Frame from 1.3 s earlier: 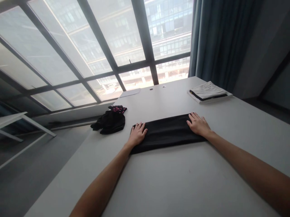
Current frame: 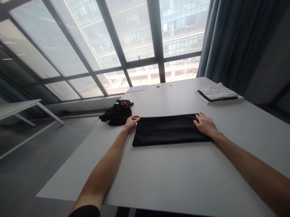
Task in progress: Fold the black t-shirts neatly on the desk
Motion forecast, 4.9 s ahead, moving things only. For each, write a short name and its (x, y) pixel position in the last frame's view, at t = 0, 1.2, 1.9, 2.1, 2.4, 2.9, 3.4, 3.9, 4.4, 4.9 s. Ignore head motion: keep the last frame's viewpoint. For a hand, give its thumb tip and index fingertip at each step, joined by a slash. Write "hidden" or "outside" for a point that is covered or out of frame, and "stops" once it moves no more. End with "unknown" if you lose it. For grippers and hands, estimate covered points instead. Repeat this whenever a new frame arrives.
left hand: (142, 118)/(140, 118) (148, 118)/(149, 115) (174, 139)/(176, 128) (174, 139)/(176, 129) (176, 134)/(176, 125) (182, 131)/(183, 124) unknown
right hand: (194, 120)/(195, 115) (195, 120)/(196, 114) (179, 129)/(180, 121) (191, 122)/(194, 116) (185, 124)/(186, 115) (183, 128)/(183, 120) (200, 116)/(202, 112) (184, 125)/(187, 119) (185, 124)/(186, 117) (185, 129)/(188, 125)

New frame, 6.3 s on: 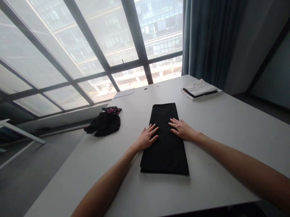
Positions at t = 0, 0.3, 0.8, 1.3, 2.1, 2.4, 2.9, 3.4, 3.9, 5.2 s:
plain black t-shirt: (164, 133) (166, 133) (167, 133) (167, 133) (166, 133) (166, 132) (166, 131) (166, 131) (167, 142) (165, 129)
left hand: (159, 136)/(159, 127) (158, 135)/(160, 127) (164, 144)/(167, 132) (162, 157)/(167, 146) (151, 171)/(158, 169) (151, 170)/(155, 170) (151, 162)/(154, 156) (151, 162)/(153, 159) (151, 161)/(151, 156) (150, 117)/(151, 117)
right hand: (172, 129)/(168, 123) (174, 127)/(168, 122) (170, 134)/(165, 127) (173, 140)/(171, 139) (192, 170)/(188, 168) (193, 167)/(191, 171) (194, 156)/(188, 154) (195, 155)/(192, 154) (201, 147)/(199, 145) (171, 112)/(171, 112)

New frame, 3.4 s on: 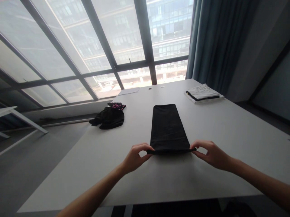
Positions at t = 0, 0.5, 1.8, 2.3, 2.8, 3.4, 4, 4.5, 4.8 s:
plain black t-shirt: (168, 128) (169, 137) (166, 128) (165, 127) stops
left hand: (153, 154)/(155, 152) (154, 151)/(153, 148) (152, 115)/(153, 116) (153, 115)/(153, 112) (173, 127)/(175, 120) (173, 127)/(174, 119) (173, 127)/(175, 120) (162, 119)/(160, 113) unknown
right hand: (193, 152)/(191, 151) (199, 143)/(198, 142) (173, 113)/(173, 113) (173, 112)/(173, 111) (174, 110)/(173, 109) (182, 129)/(180, 126) (178, 122)/(175, 115) (168, 120)/(169, 114) (165, 118)/(165, 112)

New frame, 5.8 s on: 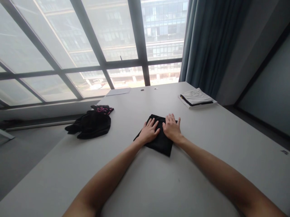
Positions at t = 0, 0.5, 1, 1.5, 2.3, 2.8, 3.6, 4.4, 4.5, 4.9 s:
white tray of folded shirts: (197, 99) (197, 99) (197, 99) (197, 99) (197, 99) (197, 98) (195, 103) (195, 108) stops
right hand: (163, 123)/(165, 117) (161, 127)/(163, 120) (163, 127)/(166, 120) (162, 124)/(161, 118) (177, 112)/(176, 111) (185, 110)/(187, 110) (186, 117)/(187, 117) (163, 126)/(163, 119) (164, 125)/(165, 118) (170, 120)/(172, 115)

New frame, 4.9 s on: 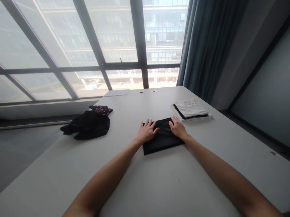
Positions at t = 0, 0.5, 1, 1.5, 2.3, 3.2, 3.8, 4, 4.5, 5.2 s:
plain black t-shirt: (162, 135) (162, 135) (162, 135) (162, 135) (170, 132) (190, 104) (192, 106) stops
left hand: (159, 129)/(156, 121) (169, 138)/(167, 127) (159, 128)/(160, 125) (143, 144)/(144, 139) (153, 136)/(153, 129) (183, 110)/(183, 103) (183, 110)/(181, 106) (179, 105)/(177, 103) (177, 104)/(177, 101) (187, 105)/(186, 102)
right hand: (169, 122)/(170, 117) (167, 126)/(164, 121) (174, 121)/(172, 119) (181, 129)/(181, 129) (186, 124)/(186, 119) (203, 103)/(203, 99) (203, 106)/(204, 103) (200, 104)/(202, 103) (199, 103)/(201, 101) (195, 100)/(194, 97)

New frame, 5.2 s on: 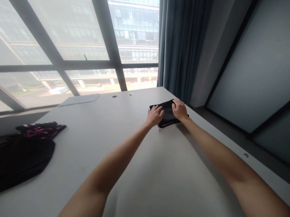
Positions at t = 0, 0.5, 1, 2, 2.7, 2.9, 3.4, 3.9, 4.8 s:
white tray of folded shirts: (170, 122) (170, 122) (170, 122) (170, 124) (175, 114) stops
black t-shirt with pink print: (26, 154) (26, 154) (26, 154) (23, 154) (41, 151) (41, 150) (40, 150) (52, 151) (74, 152)
left hand: (163, 112)/(163, 107) (130, 149)/(131, 139) (128, 160)/(129, 149) (58, 155)/(52, 154) (90, 151)/(86, 146) stops
right hand: (172, 105)/(171, 102) (135, 141)/(133, 135) (130, 152)/(131, 145) (153, 130)/(154, 120) (163, 118)/(162, 111) (156, 123)/(156, 115) (161, 123)/(164, 116) (157, 125)/(159, 123) (148, 134)/(147, 131)

